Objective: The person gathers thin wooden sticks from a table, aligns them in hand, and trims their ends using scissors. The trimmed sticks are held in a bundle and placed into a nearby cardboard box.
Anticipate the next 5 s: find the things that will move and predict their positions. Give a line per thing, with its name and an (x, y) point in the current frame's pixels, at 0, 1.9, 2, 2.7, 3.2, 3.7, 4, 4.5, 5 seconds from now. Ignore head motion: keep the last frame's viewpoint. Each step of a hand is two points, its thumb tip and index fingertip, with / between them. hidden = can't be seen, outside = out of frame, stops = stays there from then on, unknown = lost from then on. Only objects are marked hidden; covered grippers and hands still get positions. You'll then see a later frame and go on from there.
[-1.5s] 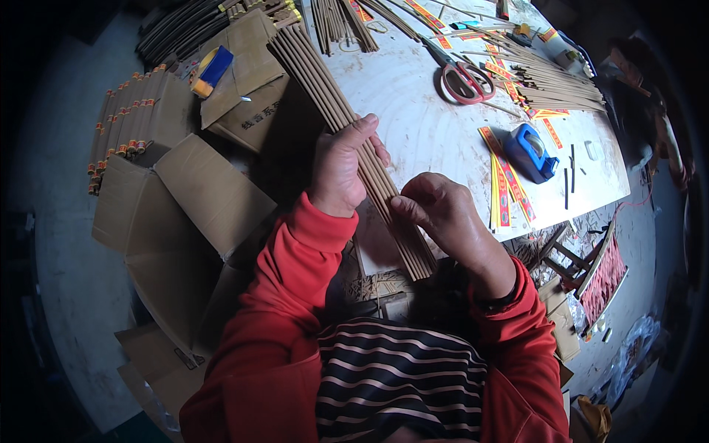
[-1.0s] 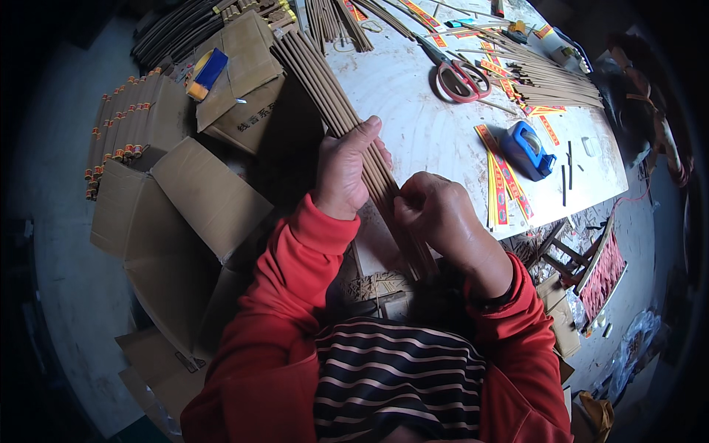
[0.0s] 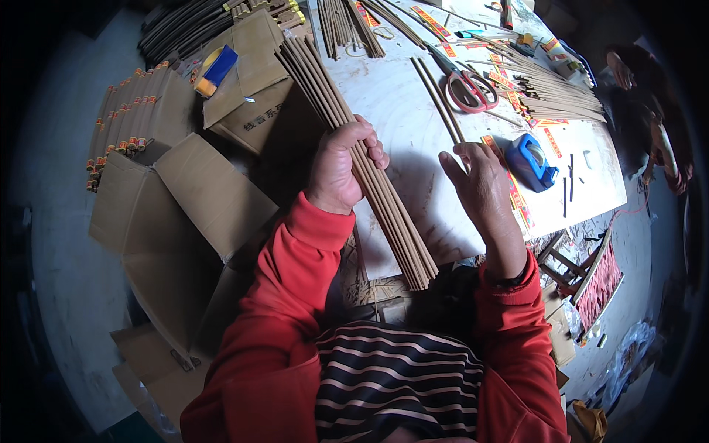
left hand: (369, 127)/(366, 124) (360, 119)/(359, 117) (359, 120)/(359, 117) (382, 129)/(372, 132) (378, 126)/(371, 130) (363, 118)/(359, 119) (355, 119)/(351, 113) (360, 117)/(351, 118) (356, 117)/(347, 118)
right hand: (442, 163)/(453, 157) (388, 251)/(384, 239) (388, 252)/(383, 239) (390, 236)/(390, 223) (384, 234)/(388, 221) (385, 242)/(386, 225) (384, 256)/(378, 241) (390, 244)/(386, 231) (387, 236)/(392, 227)

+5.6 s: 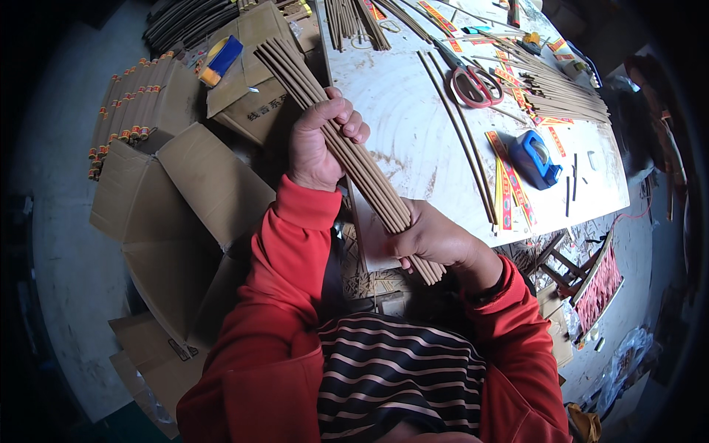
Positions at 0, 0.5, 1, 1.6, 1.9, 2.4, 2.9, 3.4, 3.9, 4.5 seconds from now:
bundle of thin brown sticks: (352, 158) (359, 144) (357, 144) (358, 143) (357, 150) (359, 152) (359, 149) (360, 148) (367, 138) (367, 136)
left hand: (340, 104)/(333, 99) (369, 115)/(362, 113) (367, 112)/(357, 113) (366, 114)/(359, 109) (360, 113)/(355, 105) (365, 115)/(362, 108) (368, 115)/(365, 108) (366, 114)/(365, 107) (388, 128)/(381, 122) (387, 124)/(382, 125)
right hand: (393, 249)/(385, 236) (390, 226)/(395, 215) (394, 220)/(395, 210) (393, 224)/(401, 208) (389, 247)/(384, 231) (388, 244)/(386, 230) (389, 239)/(385, 227) (387, 241)/(386, 227) (389, 223)/(396, 209) (391, 220)/(400, 206)

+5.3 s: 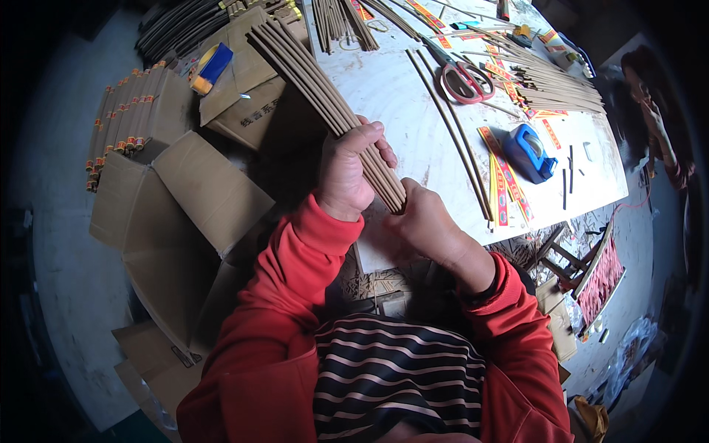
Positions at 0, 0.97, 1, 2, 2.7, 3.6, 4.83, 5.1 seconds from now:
bundle of thin brown sticks: (354, 135) (349, 138) (349, 138) (342, 139) (351, 151) (347, 154) (344, 147) (346, 148)
thin brown stick: hidden hidden hidden (434, 129) (436, 133) (436, 133) (438, 139) (416, 136)
left hand: (377, 129)/(368, 131) (365, 121)/(363, 129) (365, 120)/(363, 129) (359, 122)/(351, 129) (350, 113)/(348, 119) (351, 116)/(343, 117) (335, 106)/(343, 123) (334, 103)/(346, 123)
right hand: (383, 219)/(397, 207) (399, 196)/(409, 194) (399, 197)/(408, 194) (431, 162)/(449, 154) (376, 232)/(378, 226) (379, 233)/(380, 225) (456, 161)/(465, 163) (432, 172)/(433, 157)

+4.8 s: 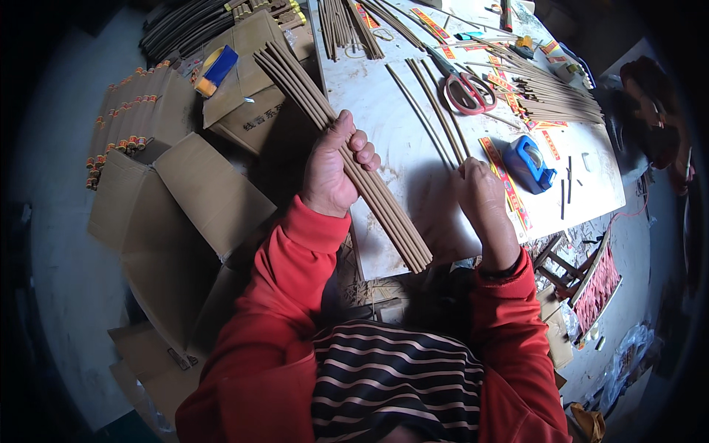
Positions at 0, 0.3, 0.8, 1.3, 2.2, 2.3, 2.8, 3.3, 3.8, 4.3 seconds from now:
bundle of thin brown sticks: (349, 156) (350, 157) (358, 158) (359, 154) (315, 161) (308, 157) (382, 115) (402, 126) (383, 270) (345, 361)
thin brown stick: (440, 150) (420, 147) (363, 138) hidden hidden hidden hidden hidden hidden hidden
left hand: (341, 115)/(348, 132) (340, 113)/(351, 132) (341, 114)/(360, 136) (348, 116)/(363, 136) (296, 104)/(291, 107) (287, 103)/(281, 104) (474, 181)/(459, 172) (455, 183)/(452, 167) (398, 259)/(382, 193) (277, 423)/(268, 380)
right hand: (456, 171)/(465, 173) (433, 182)/(435, 167) (398, 208)/(393, 181) (395, 215)/(386, 182) (380, 252)/(373, 229) (382, 250)/(375, 225) (389, 213)/(391, 180) (389, 203)/(390, 164) (399, 327)/(396, 313) (381, 373)/(381, 358)

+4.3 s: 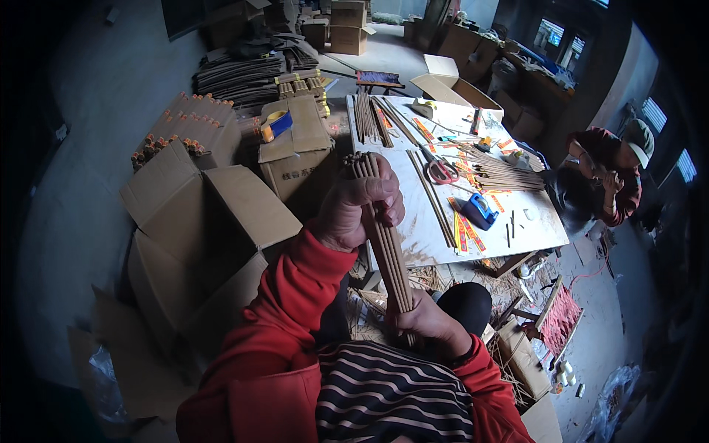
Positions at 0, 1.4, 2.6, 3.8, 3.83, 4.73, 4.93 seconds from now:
bundle of thin brown sticks: (385, 246) (418, 186) (417, 194) (420, 190) (417, 187) (424, 176) (426, 172)
left hand: (390, 185)/(382, 183) (448, 172)/(445, 168) (447, 182)/(437, 170) (452, 185)/(439, 186) (450, 185)/(438, 186) (457, 172)/(446, 160) (455, 170)/(450, 162)
right hand: (390, 318)/(389, 307) (394, 230)/(396, 225) (391, 257)/(396, 251) (390, 227)/(396, 211) (390, 227)/(395, 212) (396, 215)/(402, 207) (393, 213)/(403, 206)

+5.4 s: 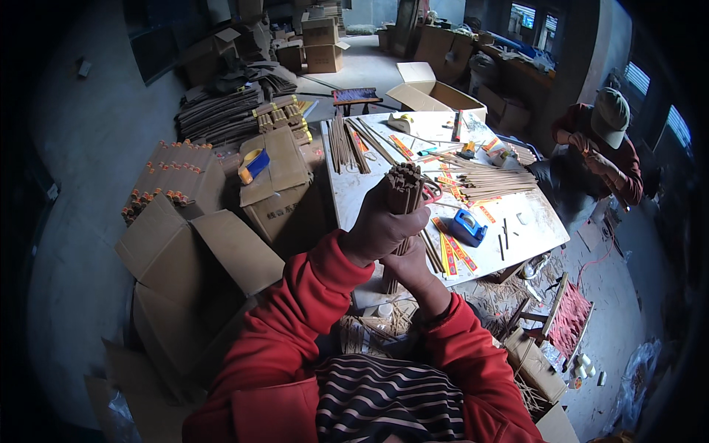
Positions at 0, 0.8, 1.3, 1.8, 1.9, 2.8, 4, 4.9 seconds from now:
bundle of thin brown sticks: (401, 216) (421, 206) (461, 246) (465, 245) (464, 236) (455, 221) (455, 195) (424, 200)
left hand: (427, 211)/(418, 210) (437, 211)/(431, 197) (474, 256)/(477, 240) (471, 250)/(478, 231) (470, 245)/(475, 227) (464, 233)/(463, 223) (500, 211)/(501, 201) (464, 193)/(456, 194)
right hand: (375, 251)/(379, 233) (379, 245)/(383, 230) (387, 252)/(390, 236) (383, 254)/(383, 237) (385, 253)/(384, 236) (384, 241)/(379, 234) (407, 249)/(413, 237) (397, 258)/(401, 243)

